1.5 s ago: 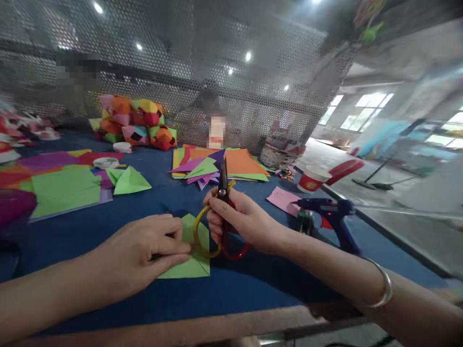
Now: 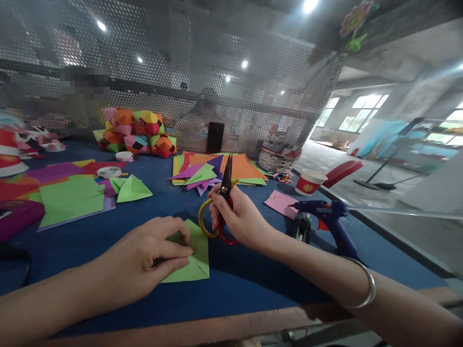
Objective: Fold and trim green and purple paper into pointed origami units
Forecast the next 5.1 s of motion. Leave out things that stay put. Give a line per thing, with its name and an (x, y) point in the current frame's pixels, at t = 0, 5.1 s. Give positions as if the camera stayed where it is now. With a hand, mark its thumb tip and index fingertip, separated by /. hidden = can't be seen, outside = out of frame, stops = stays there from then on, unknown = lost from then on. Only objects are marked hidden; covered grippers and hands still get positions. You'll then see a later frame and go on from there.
scissors with red and yellow handles: (224, 205) (234, 224)

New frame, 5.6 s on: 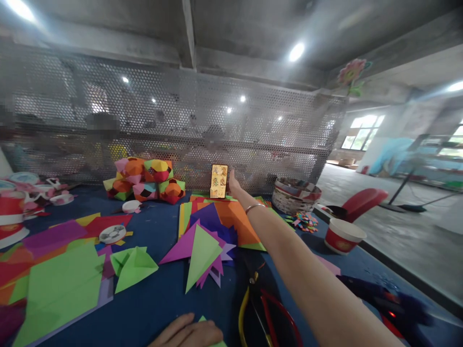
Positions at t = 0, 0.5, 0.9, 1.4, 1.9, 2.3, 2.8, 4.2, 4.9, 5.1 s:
scissors with red and yellow handles: (257, 301) (257, 301) (257, 301) (256, 292) (272, 289) outside outside outside (265, 304) (279, 311)

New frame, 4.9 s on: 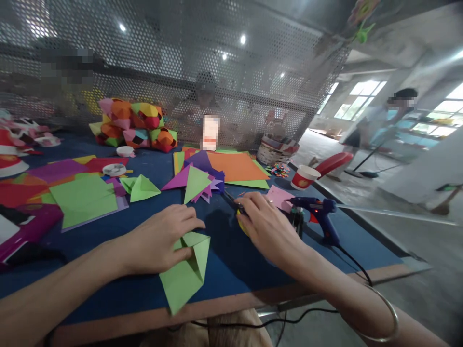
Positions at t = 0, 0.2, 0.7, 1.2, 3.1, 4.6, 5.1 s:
green origami paper: (187, 270) (186, 271) (189, 261) (205, 242) (201, 234) (209, 232) (208, 232)
left hand: (184, 244)/(202, 232) (185, 232)/(192, 230) (184, 224)/(187, 227) (193, 234)/(200, 246) (184, 250)/(205, 259) (190, 257)/(195, 268) (188, 254)/(190, 271)
right hand: (239, 217)/(230, 210) (199, 260)/(198, 242) (181, 298)/(186, 254) (216, 251)/(207, 256) (208, 241)/(215, 245) (228, 219)/(224, 215) (250, 217)/(244, 202)

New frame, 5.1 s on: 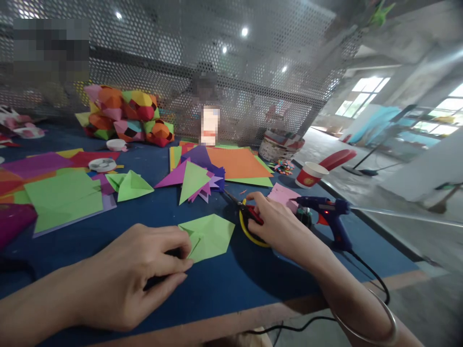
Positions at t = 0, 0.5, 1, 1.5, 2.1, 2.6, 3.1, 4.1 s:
scissors with red and yellow handles: (247, 213) (213, 232) (220, 228) (250, 205) (253, 210) stops
green origami paper: (205, 237) (191, 234) (196, 241) (206, 238) (211, 245) (216, 259) (207, 252) (206, 249)
left hand: (182, 264)/(184, 283) (181, 263)/(167, 290) (182, 262)/(170, 289) (186, 261)/(181, 277) (171, 243)/(188, 255) unknown
right hand: (252, 218)/(246, 202) (198, 234)/(211, 224) (206, 233)/(216, 222) (249, 206)/(248, 204) (223, 237)/(205, 234) (231, 274)/(216, 268) (214, 261)/(226, 267) (218, 255)/(228, 256)

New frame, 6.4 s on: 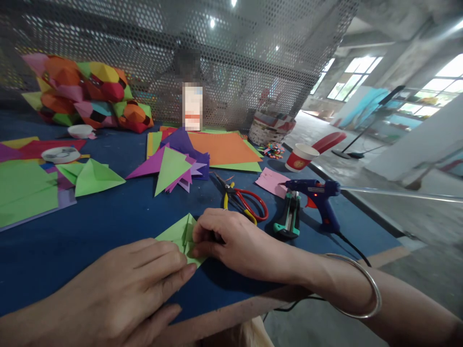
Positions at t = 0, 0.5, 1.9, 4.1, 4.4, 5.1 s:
scissors with red and yellow handles: (238, 198) (238, 198) (190, 230) (196, 234) (204, 229) (247, 196)
green origami paper: (182, 240) (184, 238) (178, 250) hidden hidden (183, 247)
left hand: (168, 284)/(198, 279) (169, 285)/(199, 272) (153, 336)/(171, 322) unknown
right hand: (197, 248)/(200, 250) (196, 260)/(201, 241) (158, 265)/(180, 221) (175, 257)/(185, 236) (180, 243)/(200, 222) (193, 237)/(220, 238)

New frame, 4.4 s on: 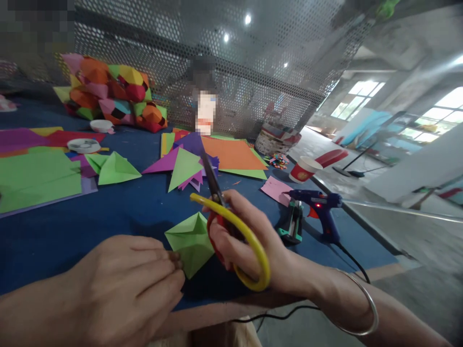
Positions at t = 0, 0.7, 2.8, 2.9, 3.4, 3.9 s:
scissors with red and yellow handles: (224, 220) (256, 198) stops
green origami paper: hidden (192, 241) (195, 201) (197, 203) (189, 210) (203, 195)
right hand: (199, 232)/(216, 216) (203, 232)/(227, 236) (204, 208)/(215, 217) (204, 210)/(219, 218) (202, 217)/(222, 224) (212, 206)/(214, 213)

